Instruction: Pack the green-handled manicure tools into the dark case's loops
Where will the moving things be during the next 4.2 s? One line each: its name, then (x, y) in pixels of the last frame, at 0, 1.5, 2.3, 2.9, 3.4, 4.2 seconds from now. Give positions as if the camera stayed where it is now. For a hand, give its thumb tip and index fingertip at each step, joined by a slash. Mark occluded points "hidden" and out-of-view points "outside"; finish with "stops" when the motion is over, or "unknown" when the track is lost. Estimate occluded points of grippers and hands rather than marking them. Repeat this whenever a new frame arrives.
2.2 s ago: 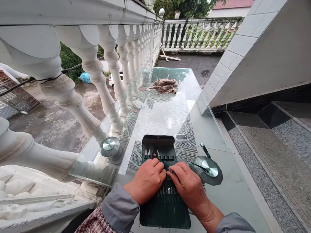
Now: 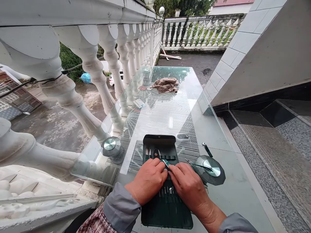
green nail clipper: (166, 164) (167, 165) (171, 168) (173, 155) (167, 151) (169, 157)
left hand: (166, 175)/(163, 176) (162, 174)/(159, 178) (162, 175)/(158, 180) (151, 159)/(156, 158) (152, 168)/(152, 167) (152, 171)/(152, 170)
right hand: (173, 170)/(168, 169) (168, 167)/(171, 169) (174, 171)/(176, 175) (179, 152)/(179, 150) (170, 146)/(169, 144) (174, 152)/(170, 148)

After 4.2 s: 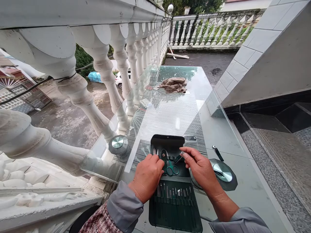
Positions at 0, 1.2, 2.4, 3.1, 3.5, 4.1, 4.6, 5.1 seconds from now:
green nail clipper: (178, 158) (172, 152) (172, 156) stops
green nail clipper: (218, 153) (218, 153) (216, 148) (215, 148) (189, 154) (181, 148) (178, 149) (176, 154)
left hand: (160, 171)/(160, 170) (162, 172)/(163, 167) (165, 170)/(165, 168) (170, 175)/(167, 175) stops
right hand: (184, 153)/(179, 149) (175, 146)/(172, 142) (216, 141)/(213, 135) (214, 149)/(215, 151) (189, 157)/(186, 150) (181, 146)/(183, 141) (178, 147)/(177, 142) (177, 147)/(173, 148)

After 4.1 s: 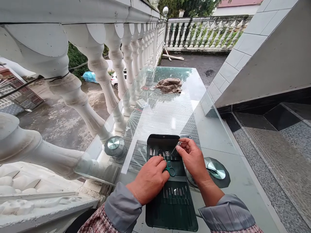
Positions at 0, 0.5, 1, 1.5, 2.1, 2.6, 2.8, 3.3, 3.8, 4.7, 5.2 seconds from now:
green nail clipper: (176, 148) (173, 149) (171, 154) stops
green-handled cuticle nipper: (210, 170) (210, 170) (210, 170) (210, 170) (210, 170) (210, 170) (210, 170) (202, 170) (194, 171) (181, 167) (181, 165)
right hand: (176, 146)/(178, 141) (173, 147)/(173, 142) (173, 147)/(169, 148) (174, 147)/(168, 146) (177, 149)/(171, 146) (211, 159)/(209, 158) (198, 166)/(201, 165) (197, 166)/(202, 171) (193, 169)/(193, 173) (187, 165)/(182, 163) (190, 173)/(192, 179)

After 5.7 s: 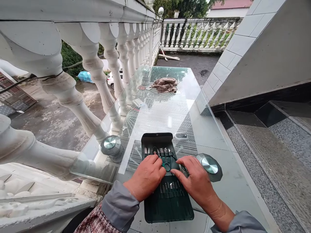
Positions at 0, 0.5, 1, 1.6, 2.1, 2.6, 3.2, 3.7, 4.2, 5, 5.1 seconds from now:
left hand: (163, 171)/(159, 174) (163, 171)/(160, 174) (163, 171)/(160, 174) (162, 171)/(159, 175) (166, 173)/(165, 173) (165, 173)/(164, 172) (165, 173)/(163, 173) (153, 160)/(158, 162) (150, 161)/(152, 164) (145, 165)/(149, 169) (144, 165)/(148, 169)
right hand: (174, 169)/(177, 166) (174, 166)/(178, 158) (175, 172)/(178, 164) (170, 171)/(176, 164) (173, 170)/(175, 164) (174, 166)/(176, 159) (182, 163)/(182, 156) (179, 180)/(173, 170) (177, 175)/(173, 161) (192, 167)/(185, 158) (195, 166)/(188, 158)

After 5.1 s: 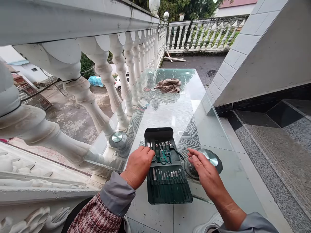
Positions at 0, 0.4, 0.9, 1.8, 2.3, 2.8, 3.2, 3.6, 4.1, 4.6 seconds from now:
left hand: (147, 155)/(150, 159) (148, 154)/(153, 153) (145, 160)/(149, 155) (145, 146)/(146, 139) (145, 150)/(146, 140) (147, 153)/(150, 144) (147, 149)/(148, 142) (150, 147)/(150, 141) (148, 144)/(148, 139) (150, 144)/(149, 139)
right hand: (192, 156)/(187, 150) (228, 154)/(218, 145) (195, 173)/(186, 168) (169, 173)/(163, 162) (192, 154)/(189, 150) (193, 153)/(189, 150) (196, 152)/(193, 151) (197, 153)/(192, 150) (194, 157)/(194, 159) (193, 157)/(191, 158)

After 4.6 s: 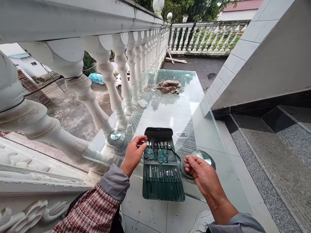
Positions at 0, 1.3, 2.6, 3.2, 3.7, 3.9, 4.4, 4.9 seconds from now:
dark green manicure case: (161, 164) (161, 164) (161, 164) (161, 164) (160, 165) (163, 163) (170, 161) (171, 161)
green nail clipper: (166, 146) (166, 146) (166, 146) (165, 146) (164, 142) (177, 136) (193, 151) (193, 153)
green-handled cuticle nipper: (172, 152) (173, 154) (197, 160) (197, 161) (197, 161) hidden hidden hidden
left hand: (147, 143)/(147, 138) (149, 144)/(150, 140) (149, 144)/(151, 141) (150, 144)/(153, 141) (150, 144)/(152, 140) (149, 144)/(152, 141) (158, 155)/(162, 151) (159, 161)/(160, 164)
right hand: (188, 157)/(186, 157) (179, 159)/(184, 167) (201, 163)/(205, 168) (167, 142)/(169, 147) (166, 135)/(167, 141) (178, 130)/(179, 136) (191, 145)/(194, 152) (195, 151)/(198, 159)

